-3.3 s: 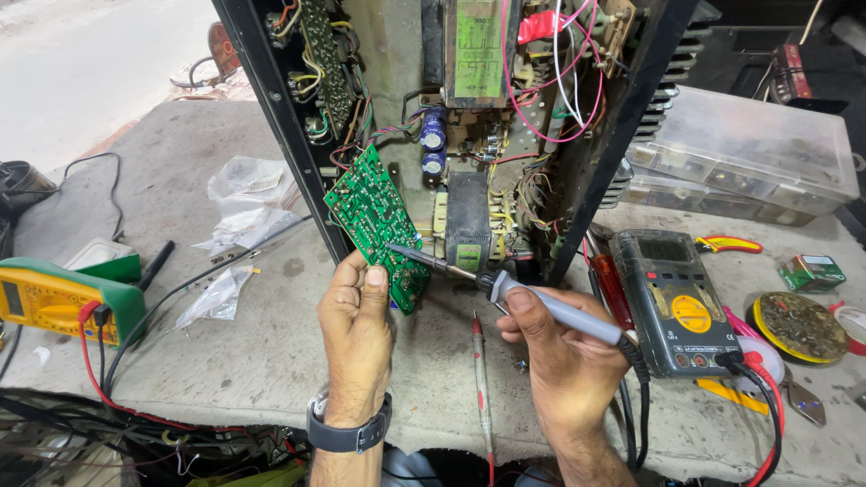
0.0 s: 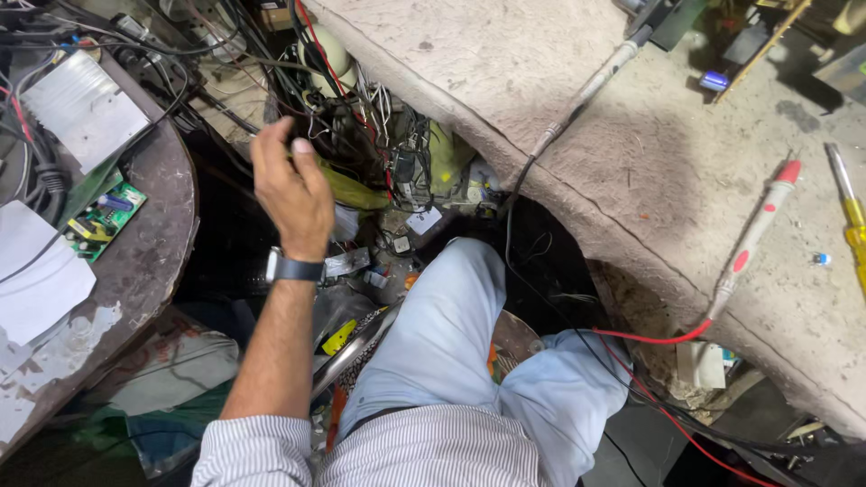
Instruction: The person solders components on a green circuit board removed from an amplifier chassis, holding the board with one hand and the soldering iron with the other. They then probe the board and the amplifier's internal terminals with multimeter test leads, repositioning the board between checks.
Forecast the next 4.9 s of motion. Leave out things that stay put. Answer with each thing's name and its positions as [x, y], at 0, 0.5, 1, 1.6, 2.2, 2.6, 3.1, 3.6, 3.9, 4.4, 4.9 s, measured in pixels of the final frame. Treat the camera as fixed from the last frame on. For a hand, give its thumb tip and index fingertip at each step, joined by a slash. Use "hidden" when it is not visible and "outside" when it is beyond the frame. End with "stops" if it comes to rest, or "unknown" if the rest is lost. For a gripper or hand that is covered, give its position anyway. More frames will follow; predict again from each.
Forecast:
green circuit board with LEDs: [760, 49] [760, 49] [760, 49] outside outside outside outside outside outside outside outside
red-tipped multimeter probe: [752, 237] [752, 237] [752, 237] [752, 237] [754, 235] [805, 213] outside outside outside outside outside
yellow screwdriver: [852, 223] [852, 223] [852, 223] [854, 203] outside stops
left hand: [293, 143]/[281, 119] [224, 98]/[165, 61] [297, 95]/[260, 70] [727, 48]/outside [680, 17]/outside [678, 21]/outside [675, 23]/outside [664, 27]/outside [666, 25]/outside [605, 31]/outside [635, 24]/outside

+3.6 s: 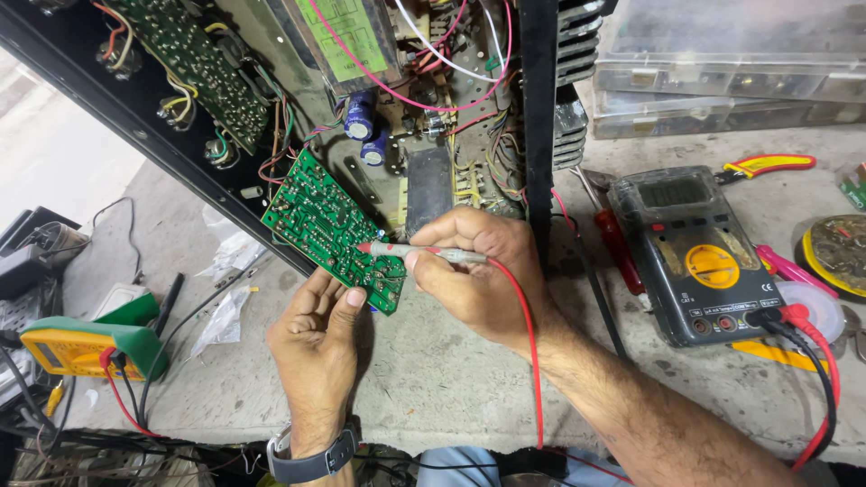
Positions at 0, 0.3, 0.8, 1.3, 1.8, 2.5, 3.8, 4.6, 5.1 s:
green circuit board with LEDs: [330, 230] [329, 230] [298, 230] [349, 229] [366, 216] [408, 205] [334, 230] [318, 234] [320, 235]
red-tipped multimeter probe: [419, 253] [419, 250] [405, 261] [825, 163] outside hidden [433, 276] [430, 275] [426, 273]
grey multimeter with yellow dial: [697, 254] [697, 254] [697, 254] [672, 236] [777, 22] [707, 99] stops
left hand: [358, 292]/[340, 259] [357, 292]/[336, 257] [344, 302]/[325, 270] [361, 282]/[340, 258] [368, 277]/[346, 247] [367, 280]/[346, 244] [360, 292]/[342, 262] stops
right hand: [414, 259]/[417, 250] [411, 257]/[408, 249] [397, 267]/[396, 255] [647, 260]/[787, 162] [683, 82]/outside outside [428, 292]/[431, 274] [419, 286]/[419, 269] [418, 285]/[416, 270]

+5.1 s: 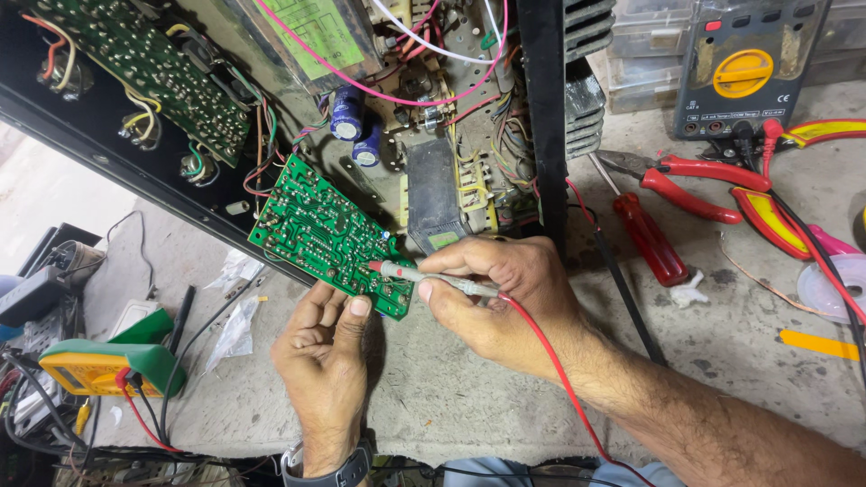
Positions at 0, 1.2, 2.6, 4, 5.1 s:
green circuit board with LEDs: [329, 235] hidden [312, 229] [318, 230] [323, 237]
red-tipped multimeter probe: [433, 279] [424, 272] [418, 261] [418, 262] [397, 275]
right hand: [426, 290]/[423, 274] [420, 287]/[418, 263] [427, 284]/[418, 256] [426, 276]/[425, 251] [415, 302]/[416, 269]

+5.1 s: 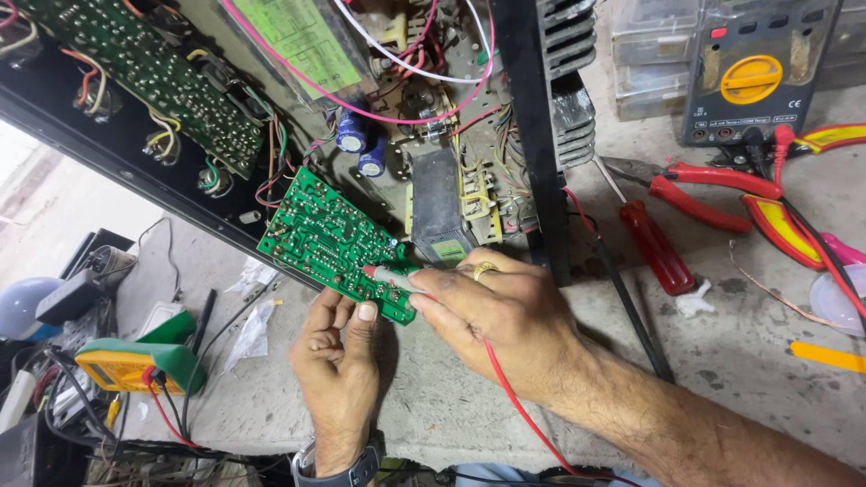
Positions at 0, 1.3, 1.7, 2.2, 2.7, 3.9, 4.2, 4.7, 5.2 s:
green circuit board with LEDs: [334, 243] [345, 239] [354, 236] [357, 234] stops
red-tipped multimeter probe: [402, 281] [407, 288] [454, 391] [467, 407] stops
yellow screwdriver: hidden [566, 337] [566, 337] [445, 312] [394, 299] [394, 296] [395, 294] [396, 296] [403, 300]
left hand: [368, 304]/[354, 271] [377, 298]/[366, 266] [382, 295]/[371, 263] [381, 294]/[369, 261] [382, 296]/[367, 265] [381, 298]/[365, 266] [383, 298]/[366, 265] [381, 297]/[369, 264] [388, 296]/[370, 264]
right hand: [419, 308]/[419, 276] [498, 413]/[416, 306] [515, 435]/[461, 377] [462, 333]/[469, 309] [415, 315]/[421, 302] [413, 307]/[414, 296] [418, 304]/[417, 295] [416, 311]/[415, 298] [418, 299]/[419, 296]

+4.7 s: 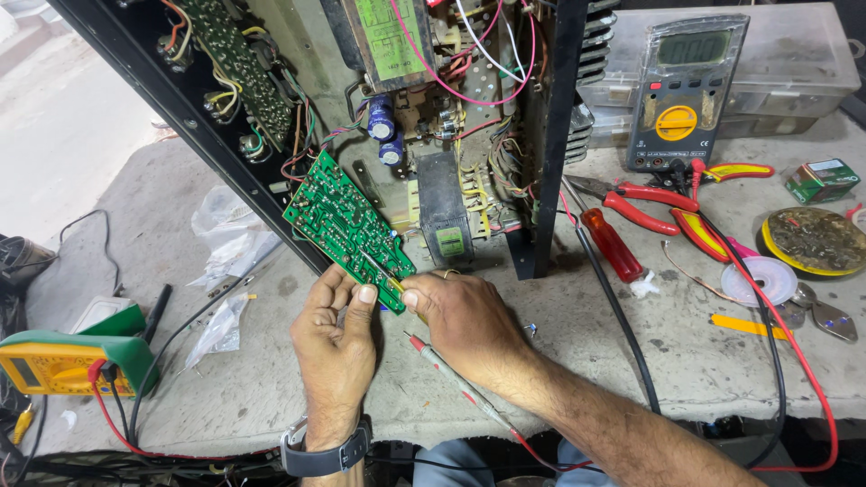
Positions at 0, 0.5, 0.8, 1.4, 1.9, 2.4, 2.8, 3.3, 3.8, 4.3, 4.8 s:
green circuit board with LEDs: [346, 229] [352, 228] [364, 225] [390, 211] [389, 202] [391, 206] [401, 206] [372, 215] [360, 212] [361, 211] [364, 207]
yellow screwdriver: [394, 281] [400, 285] [426, 297] [457, 287] [459, 288] [461, 292] [507, 295] [464, 228] [380, 266] [378, 273] [395, 304]
left hand: [369, 288]/[356, 258] [376, 288]/[357, 258] [384, 281]/[366, 248] [407, 272]/[377, 245] [411, 272]/[384, 248] [409, 276]/[378, 248] [416, 273]/[381, 247] [391, 281]/[366, 248] [380, 286]/[357, 251] [384, 286]/[361, 253] [388, 285]/[367, 251]
right hand: [406, 300]/[402, 290] [408, 289]/[406, 288] [426, 283]/[418, 279] [457, 265]/[446, 261] [459, 265]/[446, 261] [461, 273]/[451, 271] [508, 273]/[502, 269] [480, 239]/[463, 232] [387, 281]/[385, 258] [386, 284]/[382, 266] [385, 285]/[380, 263]

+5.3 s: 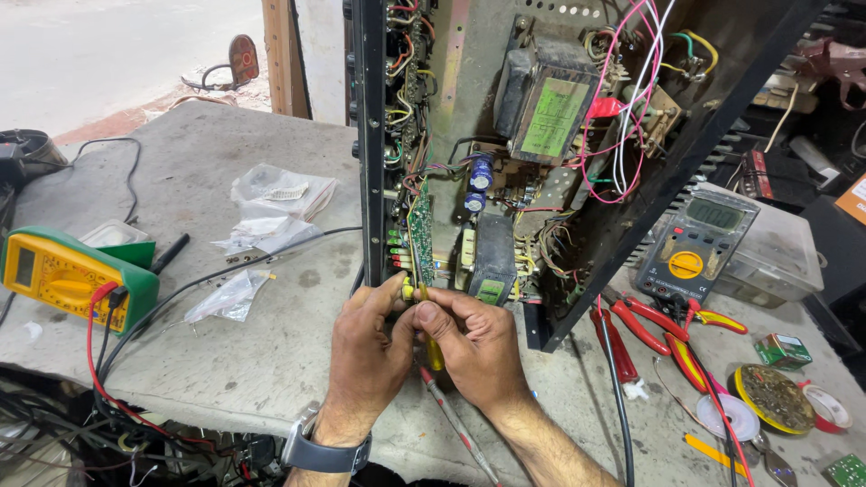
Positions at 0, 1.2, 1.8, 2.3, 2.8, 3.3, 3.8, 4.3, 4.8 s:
green circuit board with LEDs: [419, 237] [427, 240] [432, 248] [431, 257] [397, 250] [382, 245] stops
yellow screwdriver: [430, 335] [438, 331] [468, 344] [476, 331] [444, 311] [433, 308] [427, 306] [422, 308] [418, 306]
left hand: [417, 310]/[409, 271] [419, 311]/[409, 273] [429, 310]/[416, 273] [428, 311]/[410, 272] [403, 311]/[386, 274] [389, 309]/[375, 273] stops
right hand: [422, 309]/[414, 292] [435, 306]/[426, 294] [467, 318]/[458, 305] [468, 325]/[473, 307] [440, 332]/[444, 310] [436, 330]/[440, 311] [429, 330]/[427, 315] [425, 330]/[424, 318] [423, 329]/[419, 317]

